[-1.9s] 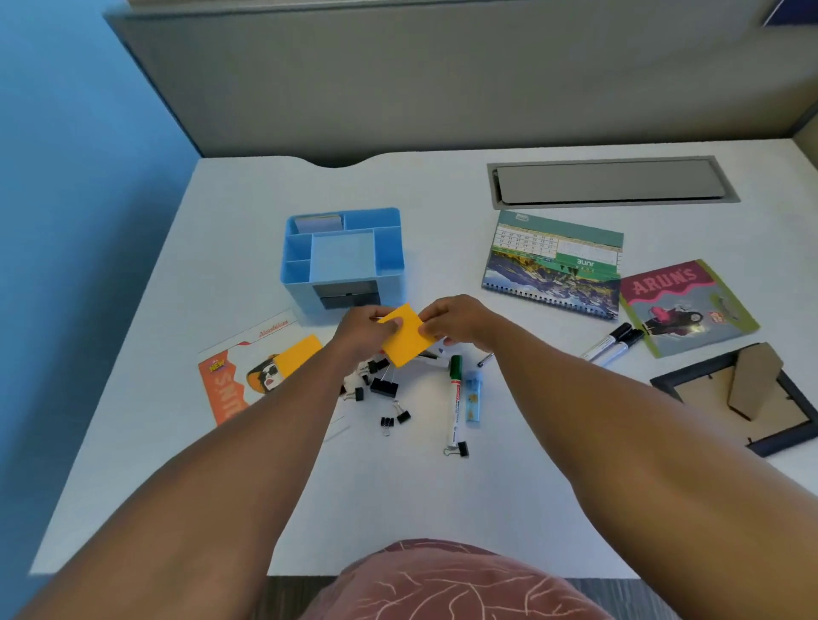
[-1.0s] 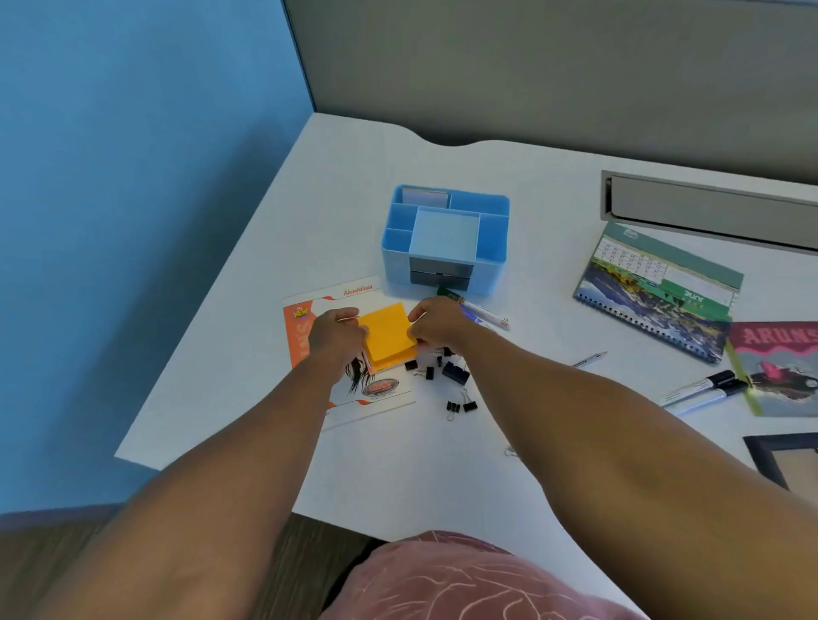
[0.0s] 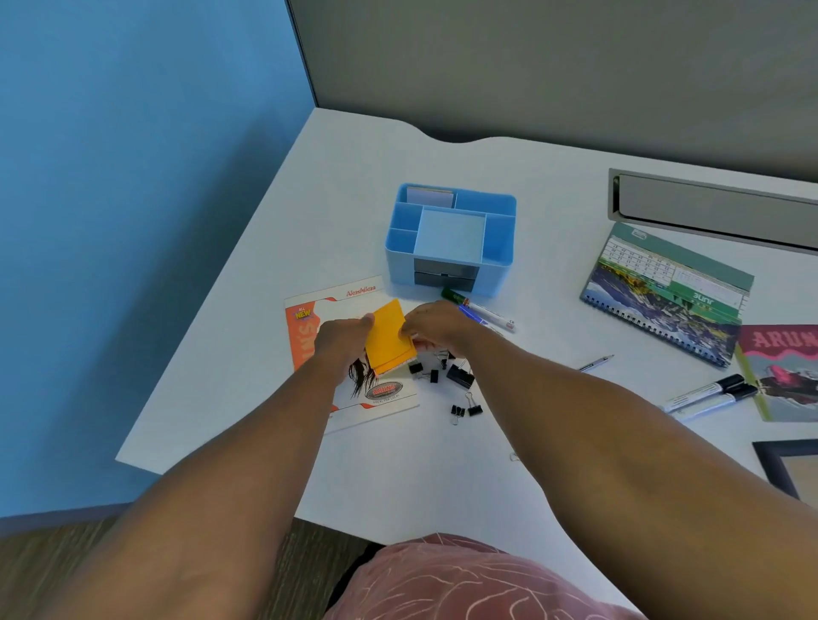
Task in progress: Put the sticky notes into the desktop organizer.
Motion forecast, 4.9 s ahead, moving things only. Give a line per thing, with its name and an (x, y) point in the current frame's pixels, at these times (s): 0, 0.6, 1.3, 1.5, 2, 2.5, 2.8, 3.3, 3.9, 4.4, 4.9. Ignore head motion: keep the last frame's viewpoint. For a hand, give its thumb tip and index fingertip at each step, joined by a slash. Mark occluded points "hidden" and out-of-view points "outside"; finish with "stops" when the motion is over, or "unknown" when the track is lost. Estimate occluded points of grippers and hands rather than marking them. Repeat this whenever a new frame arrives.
orange-yellow sticky note pad: (389, 335) (394, 340) (389, 317) (394, 312) (413, 270) (468, 206) (490, 167) (494, 177) (485, 198) (486, 193) (498, 200)
orange-yellow sticky note pad: (394, 359) (398, 346) (392, 321) (396, 317) (417, 274) (474, 206) (494, 166) (496, 176) (486, 197) (486, 195) (497, 202)
left hand: (372, 313)/(369, 327) (376, 303)/(386, 306) (371, 297)/(372, 296) (374, 289)/(374, 289) (395, 249)/(397, 243) (451, 186)/(445, 179) (477, 154)/(470, 146) (481, 172)/(476, 164) (463, 189)/(470, 190) (462, 185)/(469, 173) (487, 198)/(492, 197)
right hand: (408, 336)/(415, 336) (369, 325)/(380, 309) (414, 299)/(411, 290) (414, 299)/(414, 282) (438, 257)/(431, 230) (494, 184)/(493, 173) (516, 163)/(515, 154) (517, 177)/(514, 173) (505, 201)/(501, 198) (514, 196)/(504, 188) (531, 211)/(525, 202)

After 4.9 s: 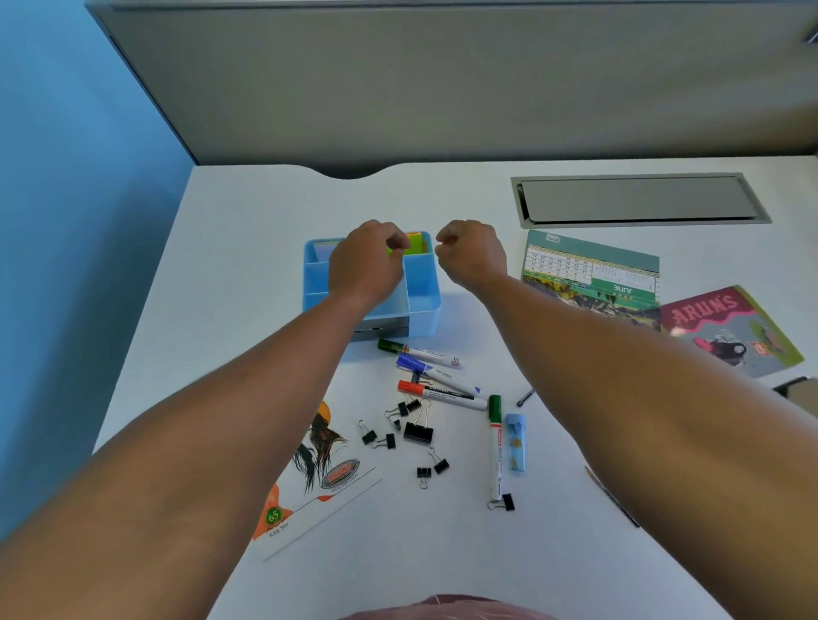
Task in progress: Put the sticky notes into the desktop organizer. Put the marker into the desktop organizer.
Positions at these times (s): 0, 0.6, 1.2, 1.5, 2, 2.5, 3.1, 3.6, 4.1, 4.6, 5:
red-capped marker: (442, 396) (442, 396) (449, 406) (447, 412) (448, 399) (445, 394) (440, 301) (432, 282) (431, 270) (451, 295) (451, 295)
green-capped marker: (495, 446) (495, 446) (495, 446) (496, 453) (497, 456) (503, 451) (501, 300) (458, 285) (445, 279) (456, 294) (456, 294)
left hand: (399, 245)/(404, 242) (436, 364)/(443, 365) (416, 399)/(413, 375) (413, 401)/(411, 388) (413, 372)/(409, 366) (414, 341)/(408, 331) (387, 224)/(378, 218) (411, 236)/(397, 229) (419, 250)/(406, 238) (315, 256)/(316, 252) (311, 330)/(304, 333)
right hand: (447, 246)/(439, 236) (478, 320)/(469, 316) (490, 393)/(492, 387) (483, 396)/(487, 384) (481, 407)/(491, 398) (471, 399)/(468, 398) (487, 225)/(498, 219) (435, 241)/(441, 229) (431, 254)/(421, 246) (473, 294)/(466, 282) (438, 356)/(438, 343)

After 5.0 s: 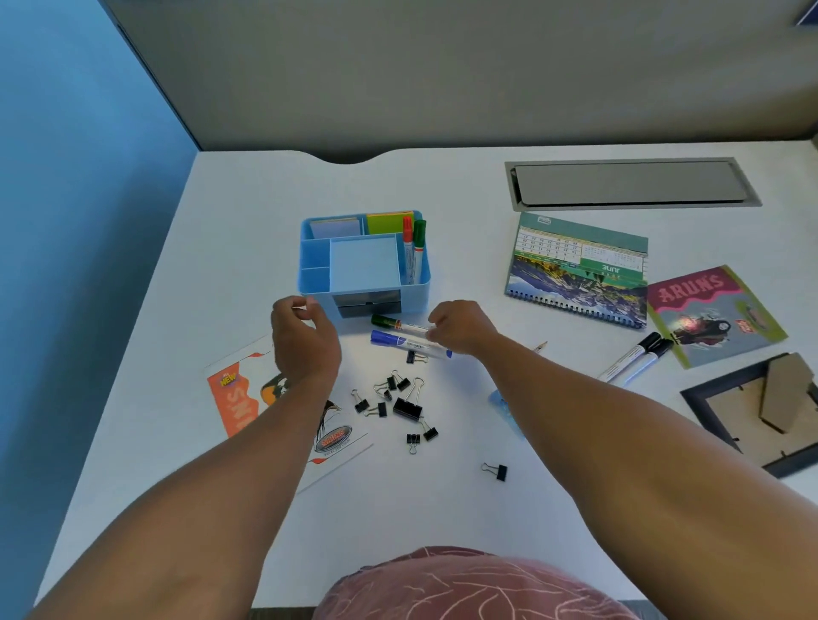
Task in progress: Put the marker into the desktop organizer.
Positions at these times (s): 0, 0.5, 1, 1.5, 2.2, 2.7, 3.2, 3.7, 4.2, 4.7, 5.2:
blue-capped marker: (410, 345) (421, 363) (430, 383) (427, 378) (446, 278) (407, 230) (407, 257) stops
green-capped marker: (404, 327) (412, 345) (417, 343) (456, 354) (474, 263) (431, 231) (417, 252) stops
left hand: (305, 301)/(299, 304) (386, 330)/(372, 331) (409, 346)/(402, 345) (422, 333)/(412, 325) (458, 245)/(450, 231) (411, 193)/(403, 178) (410, 240)/(408, 229) (391, 230)/(389, 206) (418, 247)/(425, 245) (496, 321)/(505, 315) (556, 347)/(565, 344)
right hand: (428, 330)/(430, 318) (442, 360)/(442, 348) (426, 354)/(427, 331) (442, 356)/(448, 300) (481, 236)/(502, 212) (437, 200)/(449, 188) (423, 244)/(425, 230) (436, 243)/(435, 222) (473, 269)/(470, 254) (529, 317)/(522, 304) (614, 352)/(629, 343)

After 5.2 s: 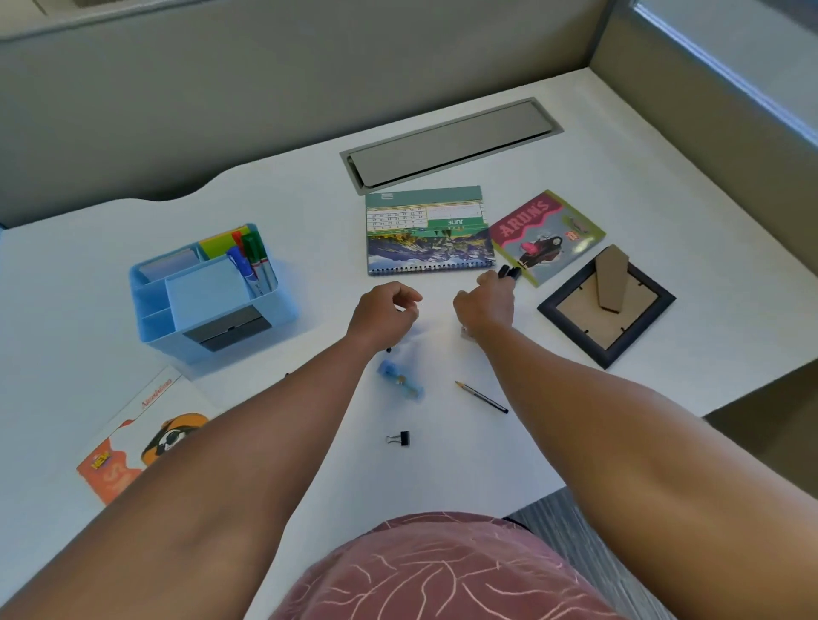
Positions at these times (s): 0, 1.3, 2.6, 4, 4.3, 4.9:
black-capped marker: (504, 272) (471, 271) (255, 207) (242, 252) (245, 250) (248, 264)
black-capped marker: (514, 275) (479, 274) (276, 216) (262, 258) (262, 262) (261, 264)
left hand: (414, 307)/(420, 301) (473, 280)/(471, 298) (269, 227)/(259, 210) (246, 260)/(239, 262) (242, 247)/(224, 230) (234, 235)/(232, 233)
right hand: (468, 294)/(481, 282) (469, 285)/(473, 286) (268, 226)/(262, 219) (264, 267)/(258, 253) (269, 257)/(260, 235) (263, 251)/(262, 243)

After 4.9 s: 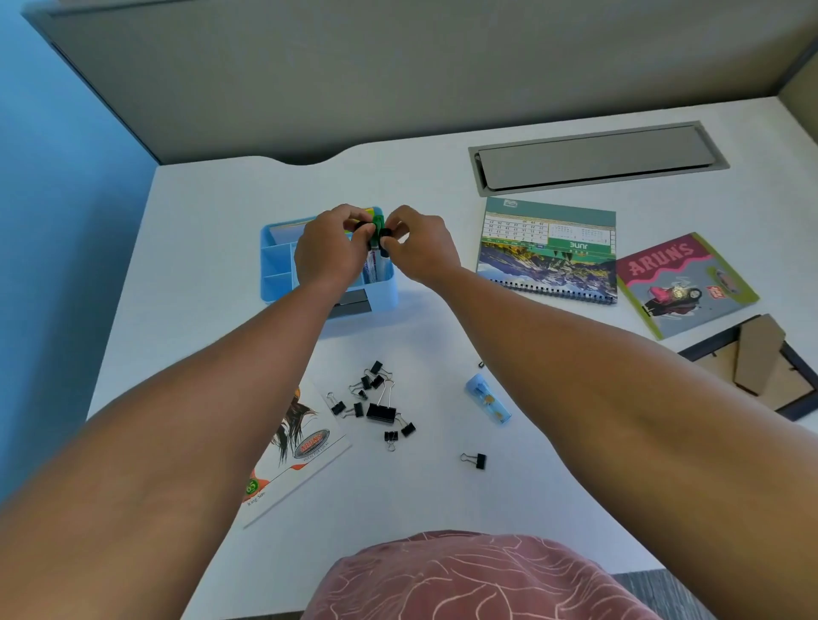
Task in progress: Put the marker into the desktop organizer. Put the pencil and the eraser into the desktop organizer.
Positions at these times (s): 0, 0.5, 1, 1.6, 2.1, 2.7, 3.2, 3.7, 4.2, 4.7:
black and silver pencil: (482, 364) (482, 364) (482, 364) (482, 364) (482, 364) (509, 341) (447, 338) (448, 353) stops
black and silver pencil: (571, 443) (571, 443) (571, 443) (571, 443) (571, 443) (575, 445) (541, 408) (534, 412) (499, 367) (466, 374)
light blue eraser case: (488, 399) (488, 399) (488, 399) (488, 399) (488, 399) (488, 399) (488, 399) (491, 401) (473, 364) (339, 259)
left hand: (369, 219)/(365, 216) (358, 223)/(359, 214) (359, 224)/(360, 217) (460, 293)/(465, 288) (506, 361)/(498, 335) (500, 363)/(493, 353) (440, 365)/(446, 374) (495, 378)/(460, 373) (486, 347)/(473, 347) (337, 246)/(326, 242)
right hand: (389, 240)/(390, 231) (393, 241)/(385, 223) (407, 242)/(402, 233) (476, 285)/(468, 285) (524, 389)/(553, 385) (556, 428)/(565, 407) (535, 383)/(528, 377) (517, 382)/(516, 367) (494, 339)/(491, 329) (444, 346)/(440, 337)

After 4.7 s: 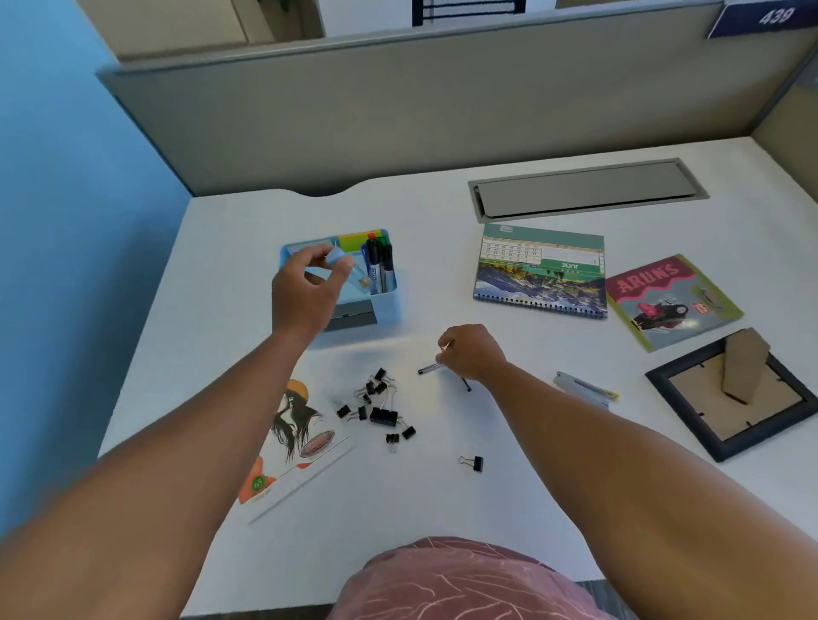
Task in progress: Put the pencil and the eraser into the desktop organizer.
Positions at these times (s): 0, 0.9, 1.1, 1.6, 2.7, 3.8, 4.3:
black and silver pencil: (432, 367) (424, 366) (423, 366) (417, 358) (300, 277) (272, 248) (270, 256)
black and silver pencil: (464, 381) hidden hidden hidden (311, 276) (298, 251) (279, 239)
light blue eraser case: (348, 268) (283, 264) (286, 268) (292, 277) stops
left hand: (346, 256)/(336, 254) (284, 259)/(274, 252) (287, 261)/(281, 254) (290, 272)/(285, 265) (285, 241)/(285, 240) (253, 252)/(258, 248) (276, 243)/(279, 236)
right hand: (442, 354)/(439, 346) (435, 360)/(431, 362) (435, 362)/(431, 363) (427, 355)/(425, 355) (286, 249)/(288, 247) (293, 228)/(296, 226) (272, 218)/(274, 214)

